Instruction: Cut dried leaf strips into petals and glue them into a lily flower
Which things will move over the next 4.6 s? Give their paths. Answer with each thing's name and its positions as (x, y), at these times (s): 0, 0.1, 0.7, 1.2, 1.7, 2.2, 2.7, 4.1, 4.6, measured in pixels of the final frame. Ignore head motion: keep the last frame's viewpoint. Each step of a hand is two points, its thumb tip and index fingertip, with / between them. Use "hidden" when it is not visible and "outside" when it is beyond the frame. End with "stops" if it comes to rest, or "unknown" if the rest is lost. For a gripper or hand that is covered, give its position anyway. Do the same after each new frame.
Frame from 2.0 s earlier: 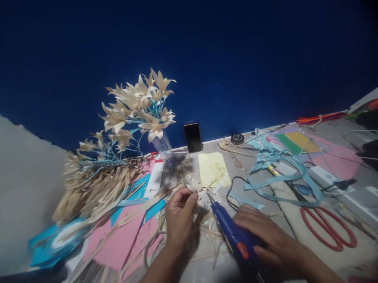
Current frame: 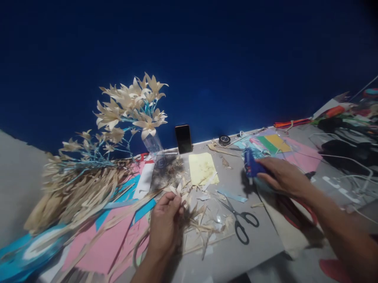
blue hot glue gun: (252, 166) (230, 192) (242, 208) stops
small dried-leaf lily flower: (177, 191) (177, 192) (190, 202) (188, 205) (197, 206) (196, 205) (194, 205) (191, 229) (191, 225)
left hand: (182, 195)/(176, 199) (183, 197)/(177, 203) (193, 205)/(188, 209) (192, 210)/(192, 215) (201, 215)/(200, 218) (204, 216)/(200, 219) (196, 214)/(193, 219) (190, 231)/(186, 234) (194, 232)/(192, 227)
right hand: (255, 176)/(250, 168) (240, 193)/(231, 185) (207, 216)/(199, 214) (202, 216)/(195, 216) (204, 200)/(204, 204) (204, 203)/(202, 206) (208, 204)/(204, 204) (204, 228)/(200, 231) (201, 230)/(196, 234)

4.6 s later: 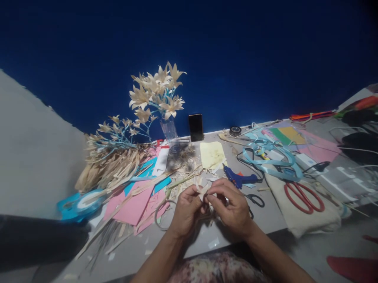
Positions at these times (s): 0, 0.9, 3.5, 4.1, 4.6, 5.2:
small dried-leaf lily flower: (203, 191) (205, 194) hidden hidden hidden (174, 169)
left hand: (205, 195)/(203, 195) (210, 200)/(205, 202) unknown
right hand: (211, 195)/(207, 196) (220, 189)/(215, 199) (196, 149)/(196, 150) (190, 148)/(191, 150) (187, 146)/(188, 146) (190, 154)/(197, 162)

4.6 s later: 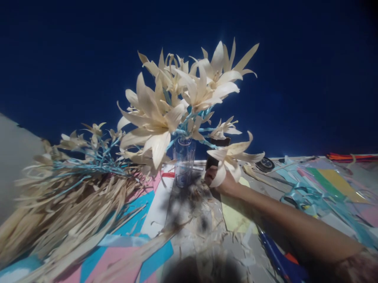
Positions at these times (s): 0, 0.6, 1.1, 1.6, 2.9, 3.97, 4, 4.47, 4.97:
blue hot glue gun: (283, 263) (283, 263) (283, 263) (283, 263) outside outside outside outside outside
small dried-leaf lily flower: hidden (190, 253) outside hidden (239, 239) (247, 249) (247, 249) (246, 246) (244, 245)
dried leaf petal: hidden (234, 248) outside hidden (255, 253) (269, 276) (269, 276) (268, 274) (267, 272)
right hand: (203, 179)/(203, 178) (240, 246)/(242, 253) outside unknown

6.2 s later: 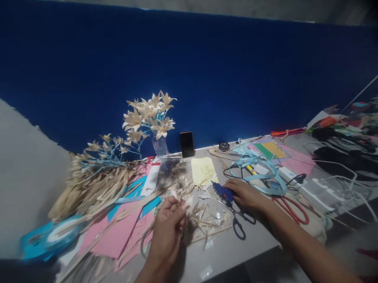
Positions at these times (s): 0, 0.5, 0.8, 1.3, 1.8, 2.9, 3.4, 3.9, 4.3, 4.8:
small dried-leaf lily flower: (177, 197) (183, 203) (184, 204) (187, 203) (198, 210) (200, 214) (197, 216) (194, 218) (199, 220) (202, 222)
dried leaf petal: (188, 201) (192, 207) (196, 207) (198, 206) (201, 210) (201, 214) (201, 217) (200, 219) (203, 220) (206, 222)
left hand: (189, 201)/(178, 202) (191, 209)/(180, 208) (195, 208)/(185, 208) (198, 207)/(188, 209) (197, 208)/(199, 207) (197, 213)/(200, 218) (194, 220)/(197, 226) (190, 222)/(192, 224) (192, 221)/(197, 224) (199, 229)/(203, 228)
right hand: (235, 195)/(224, 190) (244, 204)/(241, 206) (210, 216)/(204, 218) (206, 210)/(200, 208) (205, 206)/(207, 209) (204, 211)/(205, 214) (204, 218)/(206, 224) (197, 221)/(200, 225) (202, 221)/(202, 223) (204, 222)/(207, 225)

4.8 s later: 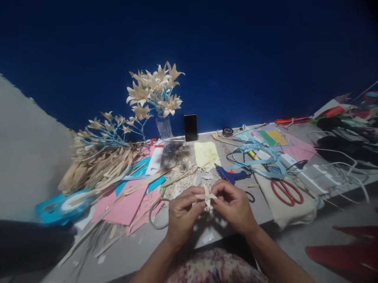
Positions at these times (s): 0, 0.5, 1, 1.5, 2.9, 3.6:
small dried-leaf lily flower: (207, 197) (201, 194) (198, 196) (203, 199) (198, 196) (194, 186)
left hand: (205, 202)/(209, 201) (202, 199)/(202, 201) (204, 202)/(200, 202) (207, 205)/(203, 207) (198, 195)/(200, 200) (199, 189)/(197, 191)
right hand: (209, 197)/(212, 200) (204, 201)/(206, 201) (204, 203)/(206, 205) (205, 207)/(208, 207) (198, 197)/(201, 197) (202, 186)/(201, 192)

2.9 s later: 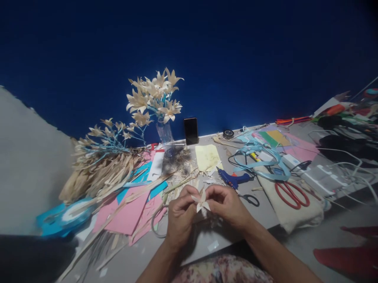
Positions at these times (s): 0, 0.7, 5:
small dried-leaf lily flower: (201, 203) (197, 192) (192, 185)
left hand: (202, 202)/(204, 207) (202, 196)/(200, 198) (198, 188)/(192, 189)
right hand: (202, 204)/(205, 204) (206, 192)/(205, 199) (254, 184)/(250, 179)

